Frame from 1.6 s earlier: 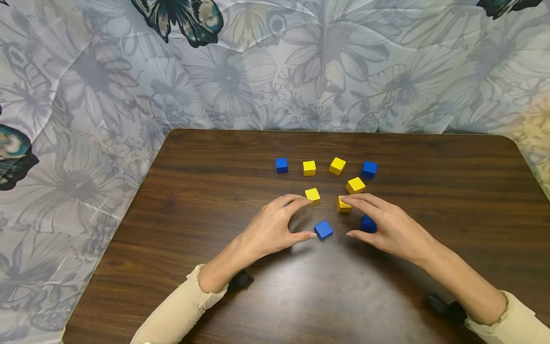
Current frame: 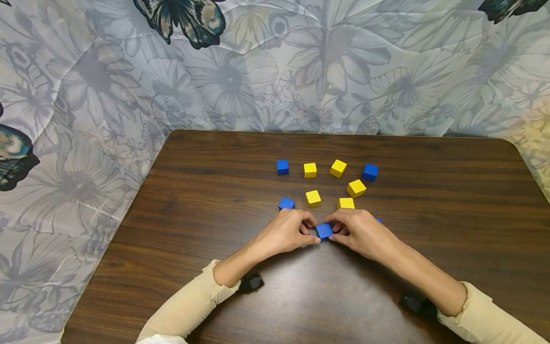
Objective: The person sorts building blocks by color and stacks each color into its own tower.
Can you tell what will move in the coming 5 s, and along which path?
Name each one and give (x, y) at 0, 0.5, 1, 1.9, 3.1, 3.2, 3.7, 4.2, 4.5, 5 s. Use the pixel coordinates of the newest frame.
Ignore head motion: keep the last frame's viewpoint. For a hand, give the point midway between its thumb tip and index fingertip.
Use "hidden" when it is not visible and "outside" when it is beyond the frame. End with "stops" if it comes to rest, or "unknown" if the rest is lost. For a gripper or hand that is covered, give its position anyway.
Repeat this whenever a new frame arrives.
blue cube block: (324, 231) (321, 228) (319, 224) (309, 222) (289, 224) (289, 225) (280, 229) (276, 229) (273, 230) (270, 230)
left hand: (326, 236) (325, 233) (324, 227) (312, 225) (292, 227) (291, 227) (283, 231) (278, 230) (276, 232) (273, 232)
right hand: (335, 232) (332, 232) (332, 227) (320, 225) (302, 228) (301, 229) (293, 232) (288, 232) (285, 234) (281, 234)

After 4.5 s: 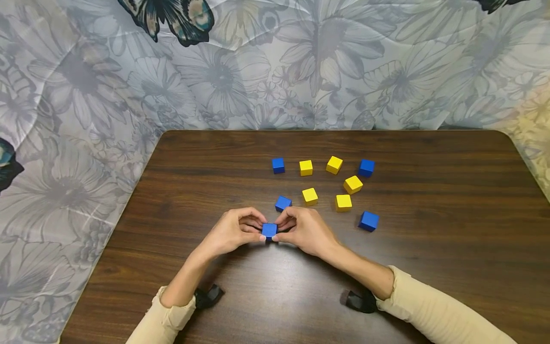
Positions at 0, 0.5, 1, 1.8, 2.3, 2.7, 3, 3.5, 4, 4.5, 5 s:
right hand: (282, 233) (277, 234) (276, 235) (277, 232) (284, 219) (291, 207) (293, 203) (291, 203) (290, 203) stops

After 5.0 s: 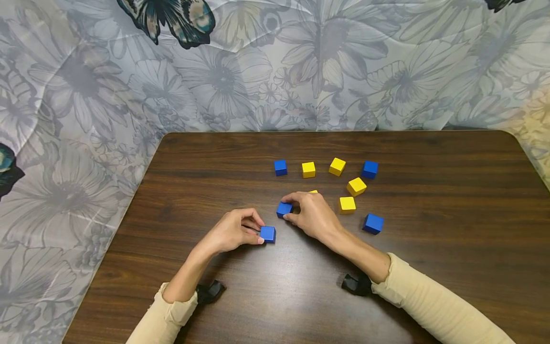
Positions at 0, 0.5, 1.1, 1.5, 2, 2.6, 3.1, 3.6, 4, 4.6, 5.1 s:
blue cube block: (284, 210) (286, 213) (287, 220) (286, 225) (283, 231) stops
right hand: (290, 209) (292, 212) (294, 219) (293, 224) (289, 232) (288, 234) (287, 235) (286, 234) (292, 225) (312, 215) (338, 209)

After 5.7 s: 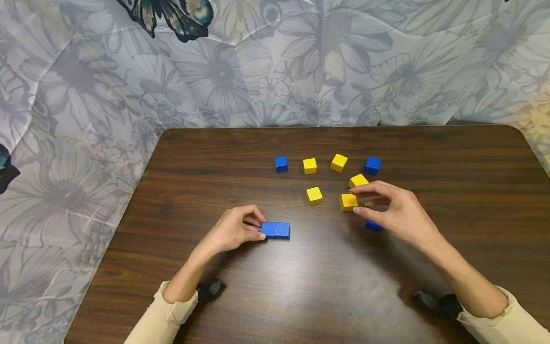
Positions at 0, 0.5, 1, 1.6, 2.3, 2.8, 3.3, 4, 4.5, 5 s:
blue cube block: (373, 226) (373, 226) (373, 226) (376, 220) (376, 217) (368, 212) (358, 211) (333, 213) (315, 216) (300, 212)
right hand: (361, 202) (379, 206) (384, 213) (382, 219) (382, 217) (376, 214) (366, 213) (342, 215) (324, 218) (309, 216)

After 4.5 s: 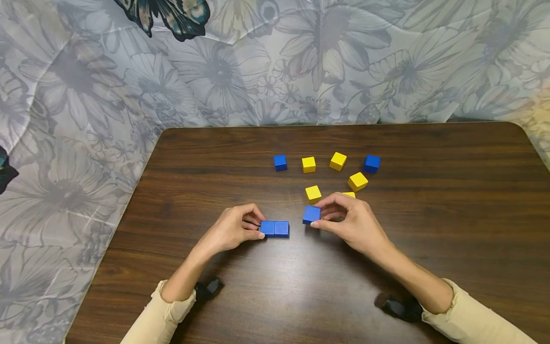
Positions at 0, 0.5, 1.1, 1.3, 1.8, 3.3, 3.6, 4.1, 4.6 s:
blue cube block: (312, 215) (298, 212) (283, 214) (279, 216) (272, 220) (267, 224) stops
right hand: (322, 217) (308, 215) (293, 217) (289, 219) (282, 222) (276, 226) (276, 226) (275, 226) (282, 215)

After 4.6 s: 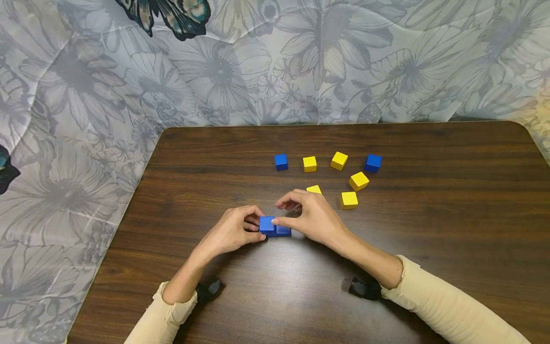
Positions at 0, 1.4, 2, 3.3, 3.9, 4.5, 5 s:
right hand: (283, 215) (321, 174) (343, 166) (374, 159) (382, 161) stops

